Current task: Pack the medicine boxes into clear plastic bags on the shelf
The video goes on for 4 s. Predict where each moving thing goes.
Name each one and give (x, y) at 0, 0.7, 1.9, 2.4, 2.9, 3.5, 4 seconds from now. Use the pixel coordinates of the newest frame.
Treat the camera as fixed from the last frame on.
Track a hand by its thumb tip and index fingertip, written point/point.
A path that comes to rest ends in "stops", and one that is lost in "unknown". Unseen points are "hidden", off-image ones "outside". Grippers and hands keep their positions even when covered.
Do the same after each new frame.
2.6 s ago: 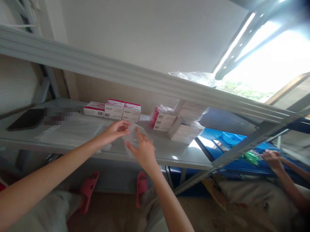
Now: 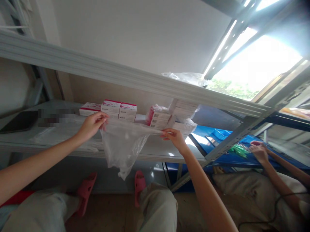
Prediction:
clear plastic bag: (124, 143) (129, 138) (129, 134) (129, 135) (133, 135) (131, 138) (131, 141)
right hand: (163, 132)/(163, 134) (155, 135)/(156, 135) (136, 138)/(134, 137) (136, 141)/(134, 140) (156, 137)/(153, 138) (160, 144)/(160, 143) (158, 154)/(156, 154)

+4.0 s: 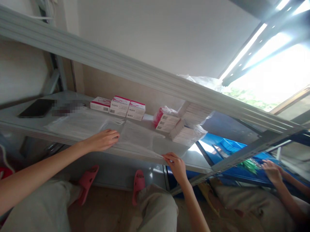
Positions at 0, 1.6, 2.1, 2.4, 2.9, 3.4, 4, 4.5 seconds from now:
right hand: (164, 157)/(161, 156) (139, 136)/(140, 128) (152, 148)/(153, 141) (163, 151)/(166, 145) (134, 131)/(134, 125) (140, 133)/(139, 127) (154, 137)/(159, 133) (155, 137)/(160, 134)

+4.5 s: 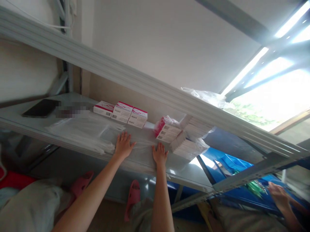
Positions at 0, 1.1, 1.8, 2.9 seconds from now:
clear plastic bag: (142, 151) (131, 156) (131, 161) (81, 130)
left hand: (135, 142)/(130, 135) (105, 178)/(110, 181) (109, 169)/(110, 173) (51, 127)/(51, 130)
right hand: (154, 147)/(160, 144) (125, 138)/(126, 136) (132, 132)/(132, 133) (85, 109)/(86, 109)

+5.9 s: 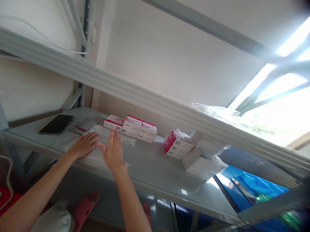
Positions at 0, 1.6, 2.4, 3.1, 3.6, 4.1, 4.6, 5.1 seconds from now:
clear plastic bag: (179, 137) (179, 137) (177, 139) (153, 150) (148, 153) (152, 155) (150, 157) (148, 159)
stack of pink and white medicine boxes: (179, 144) (179, 144) (179, 145) (156, 159) (150, 161) (152, 164) stops
left hand: (96, 145)/(98, 137) (169, 141)/(170, 135) (188, 138)/(186, 135) (161, 148)/(160, 147) (141, 154)/(145, 150) (144, 160)/(148, 145) (139, 135)/(141, 137) (145, 159)/(149, 161)
right hand: (99, 145)/(110, 131) (187, 165)/(182, 161) (186, 132)/(185, 127) (166, 150)/(164, 150) (164, 157)/(162, 154) (174, 161)/(169, 160) (180, 167)/(176, 162) (162, 163)/(159, 161)

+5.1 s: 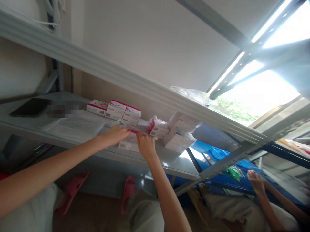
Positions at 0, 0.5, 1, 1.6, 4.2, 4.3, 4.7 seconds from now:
clear plastic bag: (131, 138) (131, 142) (130, 142) (130, 147) (130, 143) stops
left hand: (124, 135)/(129, 137) (118, 140)/(120, 143) (122, 132)/(124, 131) (113, 146)/(118, 145) (102, 145)/(106, 143) (102, 146)/(109, 139) (124, 146)/(131, 131)
right hand: (140, 137)/(138, 137) (145, 147)/(144, 143) (143, 134)/(140, 134) (142, 153)/(140, 145) unknown

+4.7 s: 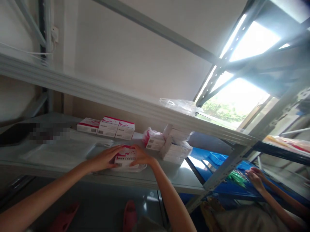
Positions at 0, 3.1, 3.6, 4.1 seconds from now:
stack of pink and white medicine boxes: (126, 158) (91, 120) stops
left hand: (118, 166)/(125, 148) (85, 125)/(85, 124) (84, 124)/(85, 121) (86, 124)/(83, 117)

